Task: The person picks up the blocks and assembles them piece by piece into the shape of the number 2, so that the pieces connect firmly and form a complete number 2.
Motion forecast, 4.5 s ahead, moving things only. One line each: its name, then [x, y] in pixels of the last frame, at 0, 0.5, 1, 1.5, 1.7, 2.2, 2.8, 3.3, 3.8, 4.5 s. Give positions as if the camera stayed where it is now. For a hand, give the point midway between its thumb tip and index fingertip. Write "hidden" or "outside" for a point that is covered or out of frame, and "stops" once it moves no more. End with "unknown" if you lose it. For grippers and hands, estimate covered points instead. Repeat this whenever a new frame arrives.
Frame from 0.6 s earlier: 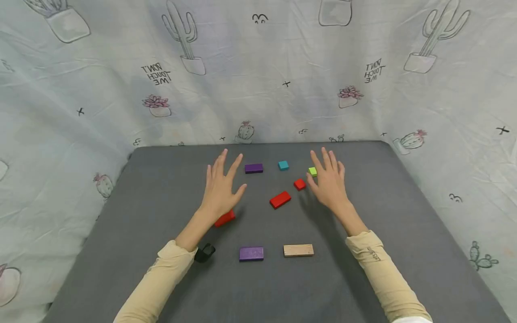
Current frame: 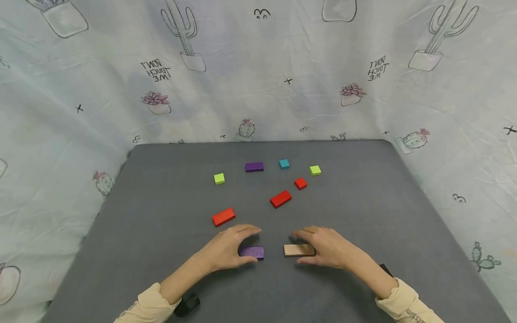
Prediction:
purple rectangular block: [252, 253] [252, 250] [240, 241] stops
natural wood rectangular block: [298, 250] [297, 250] [297, 251] [297, 252] [297, 252] [295, 243] [279, 235] [262, 233] [260, 237] [260, 240]
left hand: [256, 248] [255, 253] [242, 246] stops
right hand: [292, 251] [295, 256] [295, 256] [294, 256] [295, 256] [293, 249] [278, 240] [262, 236] [259, 242] [259, 245]

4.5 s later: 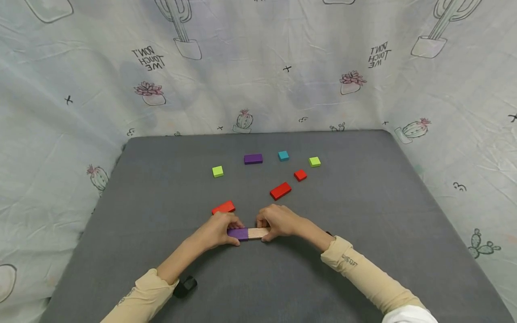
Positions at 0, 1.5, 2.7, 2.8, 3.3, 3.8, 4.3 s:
red rectangular block: [223, 208] [224, 211] [219, 227] [221, 225] [232, 207] [231, 216] [231, 218]
left hand: [239, 239] [220, 209] [217, 230] [220, 226] [229, 209] [228, 217] [229, 220]

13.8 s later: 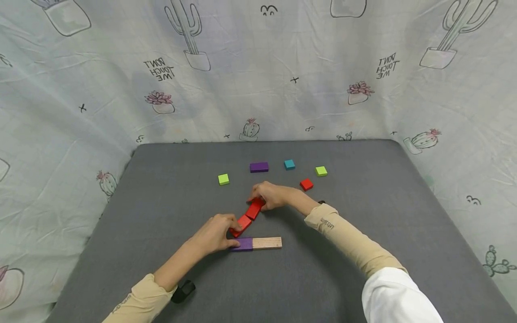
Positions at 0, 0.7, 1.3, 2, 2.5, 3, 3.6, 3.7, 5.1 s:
small red square block: [306, 185] [307, 184] [298, 176] [265, 171] [262, 178] [262, 188] [261, 194] stops
right hand: [251, 207] [305, 185] [295, 178] [262, 173] [258, 180] [259, 190] [257, 196] [257, 196] [295, 159]

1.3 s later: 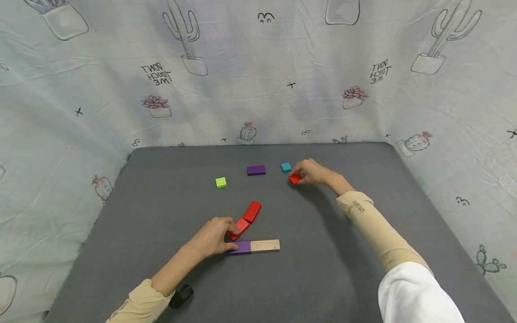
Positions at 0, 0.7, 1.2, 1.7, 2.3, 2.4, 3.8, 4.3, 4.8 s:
small red square block: [295, 179] [263, 174] [259, 181] [260, 190] [258, 196] stops
right hand: [291, 181] [259, 176] [255, 183] [256, 192] [255, 198] [255, 198] [292, 162] [323, 169] [318, 174]

